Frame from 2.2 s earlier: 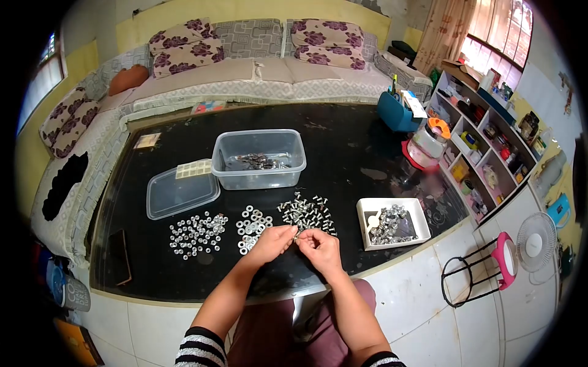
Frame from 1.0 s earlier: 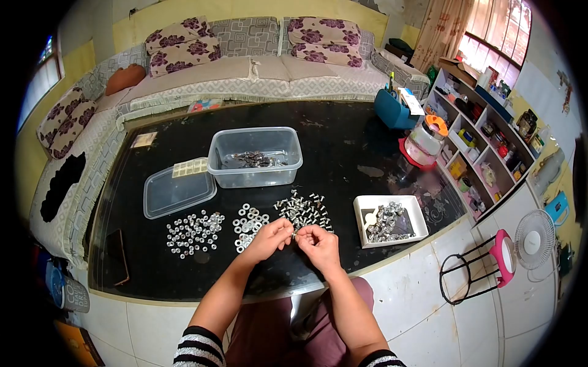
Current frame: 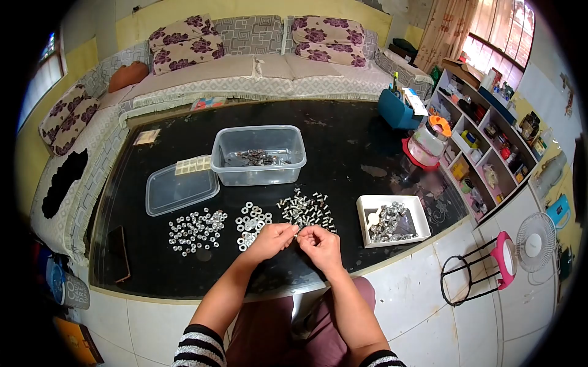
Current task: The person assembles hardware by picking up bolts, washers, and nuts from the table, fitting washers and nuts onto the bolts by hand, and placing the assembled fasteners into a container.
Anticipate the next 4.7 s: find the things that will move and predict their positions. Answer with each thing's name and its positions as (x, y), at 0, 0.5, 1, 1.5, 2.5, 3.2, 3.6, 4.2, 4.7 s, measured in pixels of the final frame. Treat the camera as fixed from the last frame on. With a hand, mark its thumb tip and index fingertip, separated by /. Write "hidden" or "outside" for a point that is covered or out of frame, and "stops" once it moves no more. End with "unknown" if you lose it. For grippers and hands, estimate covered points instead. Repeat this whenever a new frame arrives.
small silver bolt: (298, 235) (299, 235) (298, 236) (299, 235) (299, 234) (297, 234) (297, 234) (301, 234) (312, 229)
small silver nut: (296, 234) (297, 233) (296, 234) (296, 233) (232, 212) (188, 213) hidden hidden hidden
flat silver washer: hidden hidden hidden hidden (298, 233) (296, 233) (296, 233) (286, 226) (255, 203)
left hand: (296, 230)/(292, 240) (295, 227)/(292, 237) (296, 230)/(292, 237) (294, 225)/(289, 237) (232, 217)/(229, 211) (197, 216)/(195, 209) (260, 227)/(262, 220) (282, 230)/(282, 223) (263, 205)/(260, 198)
right hand: (299, 238)/(302, 235) (301, 237)/(304, 234) (300, 238)/(302, 235) (301, 236)/(305, 234) (301, 232)/(302, 230) (301, 232)/(302, 230) (299, 232)/(301, 231) (305, 233)/(304, 229) (315, 229)/(316, 227)

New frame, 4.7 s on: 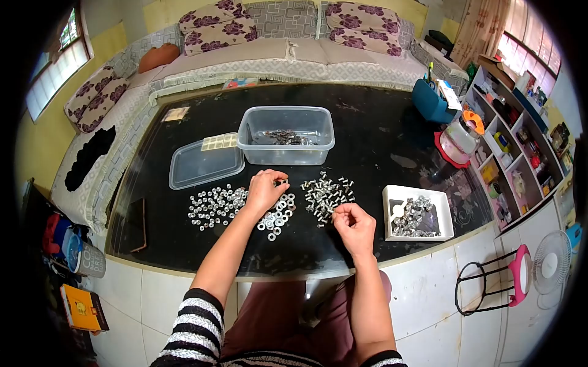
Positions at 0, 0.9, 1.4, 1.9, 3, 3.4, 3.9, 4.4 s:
small silver bolt: (334, 214) (357, 187) (359, 188) hidden hidden hidden hidden hidden
small silver bolt: hidden hidden hidden (411, 206) (328, 209) (326, 209) (323, 210) (320, 208)
small silver nut: hidden hidden hidden (410, 208) (326, 209) (323, 209) (321, 209) (317, 207)
left hand: (287, 186)/(284, 178) (304, 195)/(306, 191) (307, 196)/(309, 192) (313, 203)/(315, 200) (323, 216)/(325, 207) (321, 212)/(324, 207) (319, 207)/(320, 211) (314, 200)/(313, 211)
right hand: (336, 214)/(337, 212) (363, 185)/(364, 184) (363, 185)/(363, 186) (414, 210)/(414, 207) (330, 211)/(330, 209) (330, 211)/(330, 210) (328, 211)/(327, 210) (323, 211)/(324, 209)

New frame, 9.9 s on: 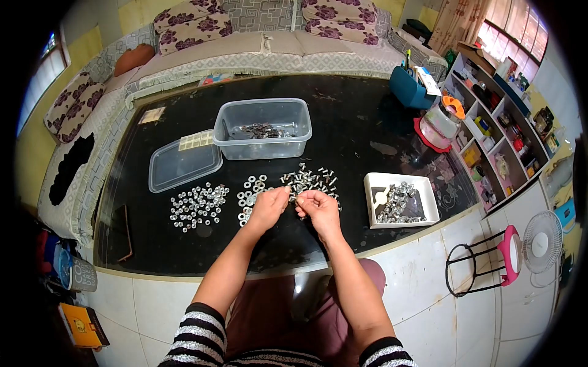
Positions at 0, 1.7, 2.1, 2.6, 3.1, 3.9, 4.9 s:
small silver bolt: (297, 199) hidden (282, 201) (286, 204) (306, 195) (341, 188) hidden
small silver nut: (289, 193) (166, 206) hidden hidden hidden hidden hidden
flat silver washer: (297, 199) hidden (282, 200) (284, 203) (288, 192) hidden hidden
left hand: (289, 190)/(285, 202) (167, 211)/(165, 203) (182, 208)/(177, 196) (286, 207)/(287, 195) (283, 191)/(287, 188) (281, 202)/(283, 198) (295, 200)/(297, 197)

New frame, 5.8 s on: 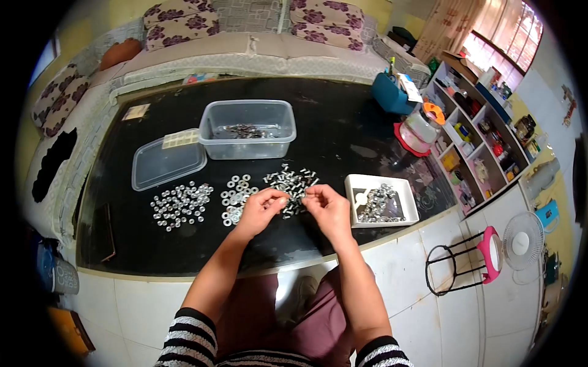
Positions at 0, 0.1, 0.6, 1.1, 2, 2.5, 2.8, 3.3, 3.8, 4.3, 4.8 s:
silver bolt with washer and nut: (302, 197) (290, 200) (285, 198) (283, 198) (275, 199) stops
left hand: (283, 201)/(287, 197) (284, 201)/(288, 196) (281, 199)/(283, 193) (280, 197)/(282, 193) (272, 194)/(273, 204) (271, 190)/(271, 205) (271, 193)/(270, 204) (270, 191)/(270, 202) stops
right hand: (307, 198)/(310, 193) (295, 203)/(298, 198) (289, 201)/(288, 197) (287, 201)/(286, 199) (280, 202)/(281, 200) stops

